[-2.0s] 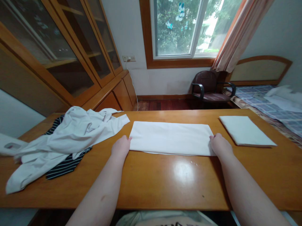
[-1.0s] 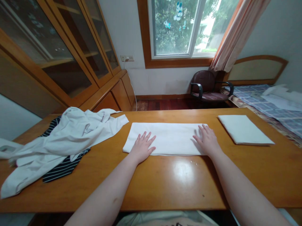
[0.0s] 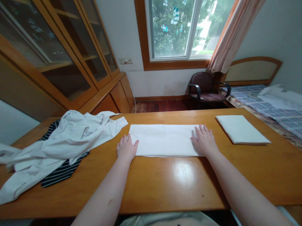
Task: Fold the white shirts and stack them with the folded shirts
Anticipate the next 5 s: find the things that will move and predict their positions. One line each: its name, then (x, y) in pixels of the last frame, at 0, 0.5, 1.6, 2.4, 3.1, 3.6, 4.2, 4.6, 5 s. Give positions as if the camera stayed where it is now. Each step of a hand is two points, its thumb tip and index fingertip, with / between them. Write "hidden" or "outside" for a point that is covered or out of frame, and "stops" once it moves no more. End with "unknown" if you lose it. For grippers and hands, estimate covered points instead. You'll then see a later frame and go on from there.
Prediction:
folded white shirt: (165, 140) (167, 139) (167, 138) (166, 140) (166, 142) (165, 144) (164, 146) stops
left hand: (137, 140)/(129, 134) (132, 140)/(128, 136) (146, 146)/(149, 139) (139, 138)/(134, 128) (148, 152)/(149, 151) (148, 141)/(149, 144) (147, 143)/(144, 145) (144, 141)/(143, 140) (158, 153)/(160, 141)
right hand: (192, 137)/(196, 128) (155, 153)/(158, 139) (154, 170)/(150, 145) (167, 141)/(168, 142) (172, 132)/(174, 131) (173, 138)/(175, 137) (176, 141)/(177, 140) (172, 145)/(173, 142) (173, 146)/(172, 143)

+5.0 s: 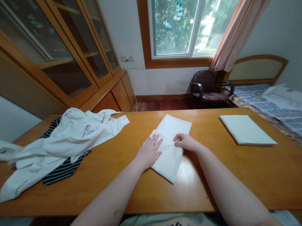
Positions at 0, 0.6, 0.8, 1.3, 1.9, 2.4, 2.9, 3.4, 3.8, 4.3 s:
left hand: (160, 152)/(162, 140) (162, 153)/(161, 138) (164, 152)/(161, 139) (169, 157)/(166, 138) (173, 156)/(172, 145) (179, 170)/(180, 149) (178, 169)/(181, 153) (163, 148)/(160, 134) (164, 148)/(160, 135) (151, 136)/(152, 136)
right hand: (175, 145)/(175, 142) (177, 146)/(175, 143) (177, 146)/(176, 143) (177, 146)/(176, 143) (177, 141)/(176, 140) (175, 138)/(176, 140) (172, 138)/(174, 140) (170, 142)/(172, 139) (167, 145)/(163, 143) (170, 141)/(172, 143)

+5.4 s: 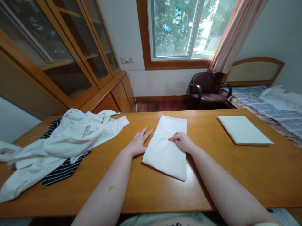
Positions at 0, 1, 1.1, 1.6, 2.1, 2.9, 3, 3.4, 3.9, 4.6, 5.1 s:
folded white shirt: (168, 146) (165, 134) (163, 133) (162, 130) (163, 130) (163, 128) (163, 128) (163, 130) (162, 133) (161, 143) (161, 146)
left hand: (153, 148)/(152, 131) (149, 136)/(151, 136) (147, 135)/(149, 135) (147, 135)/(147, 131) (153, 139)/(152, 136) (151, 137)/(150, 135) (151, 136)/(151, 135) (149, 134)/(146, 128) (147, 137)/(150, 130) (150, 138)/(147, 141) (162, 145)/(158, 133)
right hand: (173, 140)/(168, 141) (179, 131)/(171, 135) (185, 133)/(171, 134) (170, 138)/(169, 138) (175, 135)/(174, 136) (174, 132)/(174, 133) (175, 132)/(175, 133) (177, 131)/(181, 125) (176, 133)/(174, 130) (174, 137)/(172, 137) (168, 140)/(166, 132)

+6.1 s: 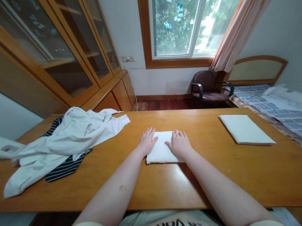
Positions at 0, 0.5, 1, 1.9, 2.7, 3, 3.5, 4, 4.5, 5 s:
folded white shirt: (164, 147) (174, 137) (175, 137) (165, 140) (167, 145) (167, 146) (168, 151) (167, 152) (168, 153) (166, 149)
left hand: (157, 137)/(155, 129) (159, 147)/(156, 143) (159, 144)/(158, 143) (151, 133)/(150, 134) (155, 136)/(149, 125) (154, 139)/(155, 126) (154, 132)/(160, 135) (152, 130)/(158, 134) (155, 132)/(159, 135) (156, 133)/(158, 134)
right hand: (166, 142)/(173, 131) (177, 132)/(186, 127) (177, 133)/(185, 127) (174, 136)/(179, 134) (173, 132)/(176, 131) (176, 132)/(170, 133) (174, 132)/(167, 137) (172, 134)/(169, 135) (174, 131)/(170, 135) (172, 135)/(169, 133)

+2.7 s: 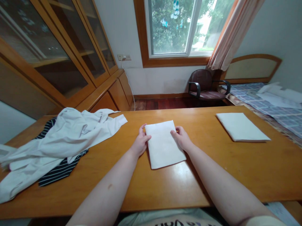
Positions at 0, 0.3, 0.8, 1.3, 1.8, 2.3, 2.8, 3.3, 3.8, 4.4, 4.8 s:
folded white shirt: (164, 144) (164, 146) (165, 151) (165, 152) (165, 152) (164, 149) (165, 147) (165, 147) (165, 147) (166, 146) (167, 148)
left hand: (152, 136)/(146, 124) (151, 139)/(152, 126) (151, 132)/(157, 134) (150, 130)/(155, 133) (152, 132)/(157, 135) (153, 133)/(155, 134) (154, 137)/(151, 136) (166, 146)/(159, 130) (167, 146)/(157, 129) (182, 160)/(181, 147) (153, 137)/(145, 132)
right hand: (171, 131)/(173, 130) (174, 131)/(168, 132) (171, 132)/(165, 136) (169, 134)/(166, 134) (171, 131)/(167, 134) (169, 134)/(167, 132) (171, 133)/(174, 129) (166, 138)/(167, 127) (166, 139)/(168, 127) (173, 130)/(169, 128) (176, 132)/(176, 132)

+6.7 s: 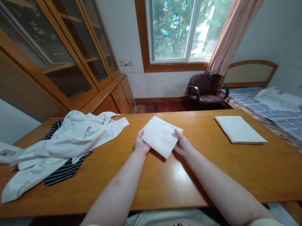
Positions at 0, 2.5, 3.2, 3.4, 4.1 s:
folded white shirt: (160, 136) (234, 127) (243, 125) (240, 125) (240, 125)
left hand: (144, 130)/(148, 127) (148, 132)/(151, 130) (149, 132)/(152, 131) (149, 132)/(152, 131) (132, 132)/(130, 127)
right hand: (173, 131)/(166, 131) (226, 117)/(230, 114) (216, 113)/(219, 110) (203, 116)/(202, 117) (181, 133)/(182, 136)

